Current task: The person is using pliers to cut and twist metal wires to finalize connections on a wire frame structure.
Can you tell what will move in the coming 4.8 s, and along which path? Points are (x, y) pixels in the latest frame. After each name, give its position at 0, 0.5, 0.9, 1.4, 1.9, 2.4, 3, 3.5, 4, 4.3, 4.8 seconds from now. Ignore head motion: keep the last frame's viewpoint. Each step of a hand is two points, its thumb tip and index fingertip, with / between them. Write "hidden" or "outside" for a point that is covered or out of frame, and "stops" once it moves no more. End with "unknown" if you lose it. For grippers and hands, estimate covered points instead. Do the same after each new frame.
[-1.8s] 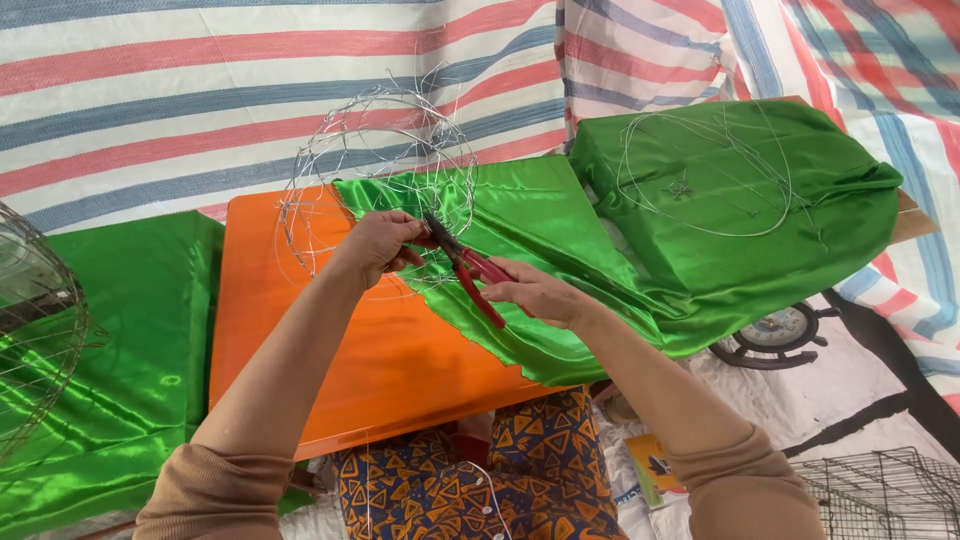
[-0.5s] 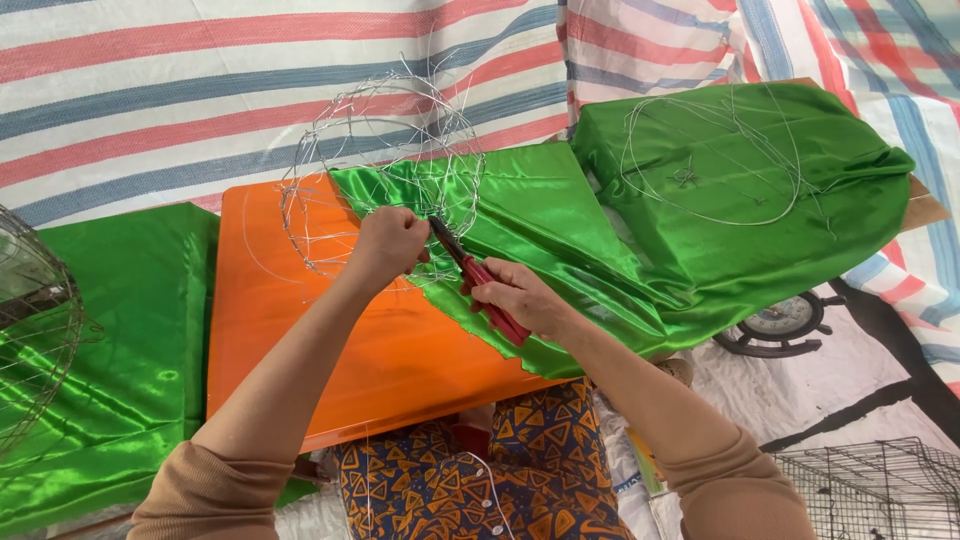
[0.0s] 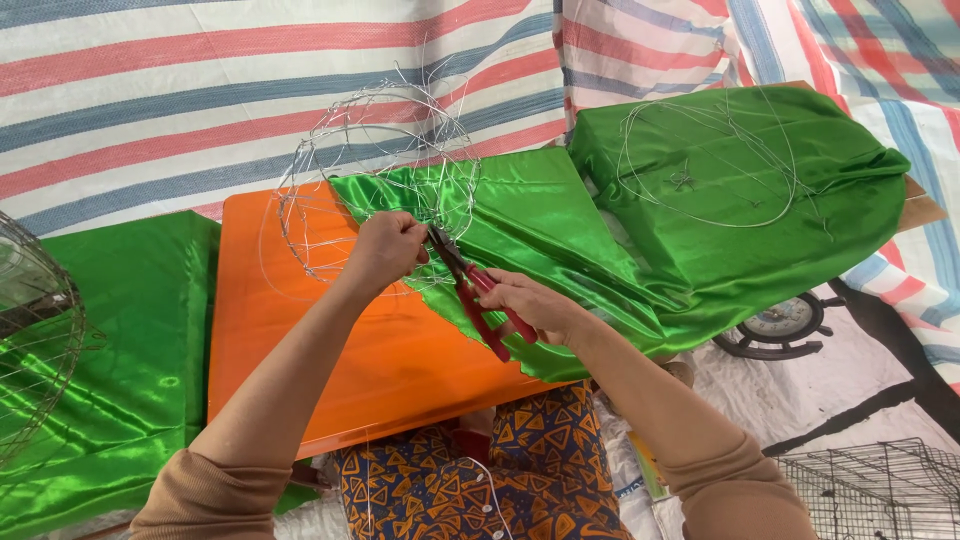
red-handled pliers: (475, 287) (484, 292) (480, 286) (479, 282) (476, 274) (477, 274) (478, 287) (479, 320) (554, 241) (540, 259) (536, 274)
left hand: (422, 231)/(429, 246) (413, 229)/(428, 241) (422, 234)/(430, 246) (422, 235)/(430, 245) (419, 236)/(429, 246) (418, 240)/(428, 251) (419, 247)/(428, 255) (414, 241)/(421, 250) (412, 234)/(407, 258) (402, 222)/(398, 270) (401, 235)/(403, 281)
right hand: (482, 304)/(465, 296) (494, 309)/(473, 298) (483, 304)/(472, 301) (479, 303)/(482, 298) (476, 289)/(479, 287) (474, 287)/(479, 294) (477, 300)/(472, 303) (489, 324)/(478, 325) (554, 277)/(565, 270) (533, 288)/(536, 279) (503, 245)/(506, 231)

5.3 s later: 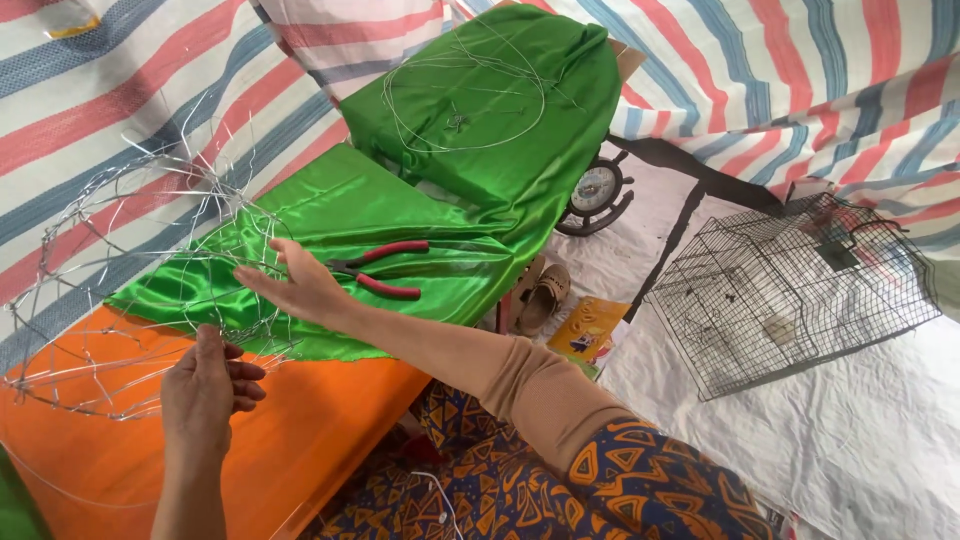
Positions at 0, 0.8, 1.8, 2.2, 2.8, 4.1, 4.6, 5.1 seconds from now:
silver wire frame: (150, 285) (168, 194) (247, 184) (276, 214) (231, 266) (158, 234) (155, 256) (173, 288)
left hand: (206, 326)/(242, 358) (216, 430)/(219, 428) (165, 479)/(108, 524) (55, 469)/(66, 467) outside outside outside (73, 247)/(58, 249)
right hand: (238, 274)/(268, 244) (278, 238)/(276, 210) (331, 201)/(342, 190) (359, 204)/(363, 195) (322, 249)/(328, 243) (250, 197)/(234, 189) (240, 218)/(249, 207) (258, 266)/(264, 266)

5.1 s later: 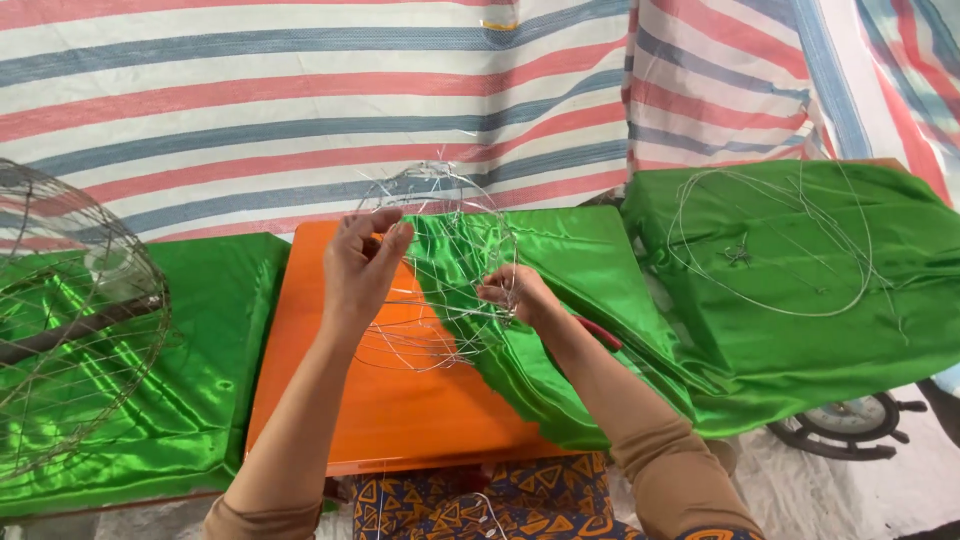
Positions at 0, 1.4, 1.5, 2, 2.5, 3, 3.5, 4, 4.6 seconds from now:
silver wire frame: (430, 267) (446, 270) (445, 270) (459, 267) (461, 269) (462, 267) (461, 273) (466, 271) (469, 273)
left hand: (407, 226)/(398, 215) (425, 261)/(432, 257) (427, 260)/(436, 256) (433, 263)/(429, 260) (488, 269)/(465, 266) (498, 278)/(474, 256) (501, 284)/(475, 270) (506, 293)/(475, 279) (505, 292)/(472, 282)
right hand: (487, 278)/(490, 279) (460, 274)/(450, 266) (457, 276)/(445, 266) (457, 270)/(470, 266) (473, 273)/(483, 267) (482, 265)/(485, 254) (482, 270)/(463, 256) (487, 277)/(470, 264) (478, 276)/(473, 269)

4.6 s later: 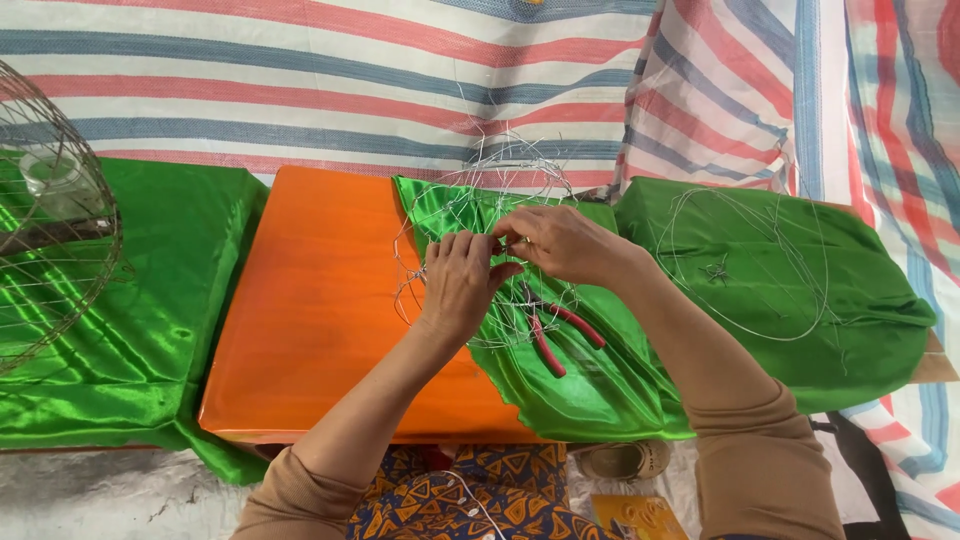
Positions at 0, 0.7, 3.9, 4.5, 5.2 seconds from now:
silver wire frame: (486, 245) (398, 216) (363, 238) stops
left hand: (522, 269)/(490, 254) (450, 229)/(417, 212) (351, 375)/(343, 358) (343, 382)/(335, 363) (352, 398)/(347, 376)
right hand: (506, 248)/(500, 241) (515, 215)/(522, 159) (579, 507)/(569, 494) (538, 533)/(529, 518) outside/(504, 529)

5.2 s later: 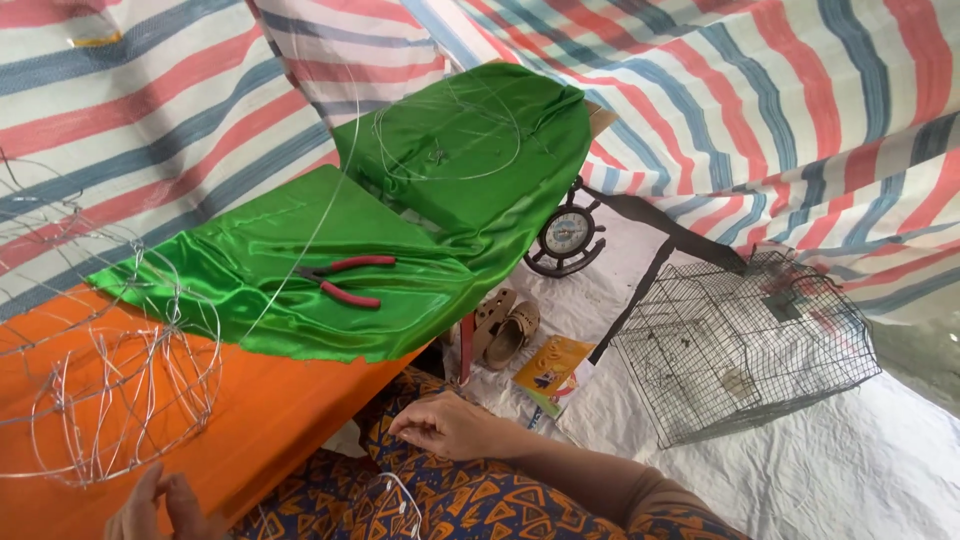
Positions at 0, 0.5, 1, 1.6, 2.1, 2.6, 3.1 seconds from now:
left hand: (178, 475)/(155, 463) (188, 467)/(188, 459) (246, 451)/(226, 434) (196, 404)/(174, 389) (156, 442)/(117, 433) (56, 445)/(17, 426) (159, 413)/(121, 394)
right hand: (402, 435)/(389, 433) (402, 439)/(388, 440) (411, 395)/(397, 392) (343, 279)/(321, 259) (281, 259)/(249, 245) (222, 286)/(209, 298) (366, 370)/(365, 384)

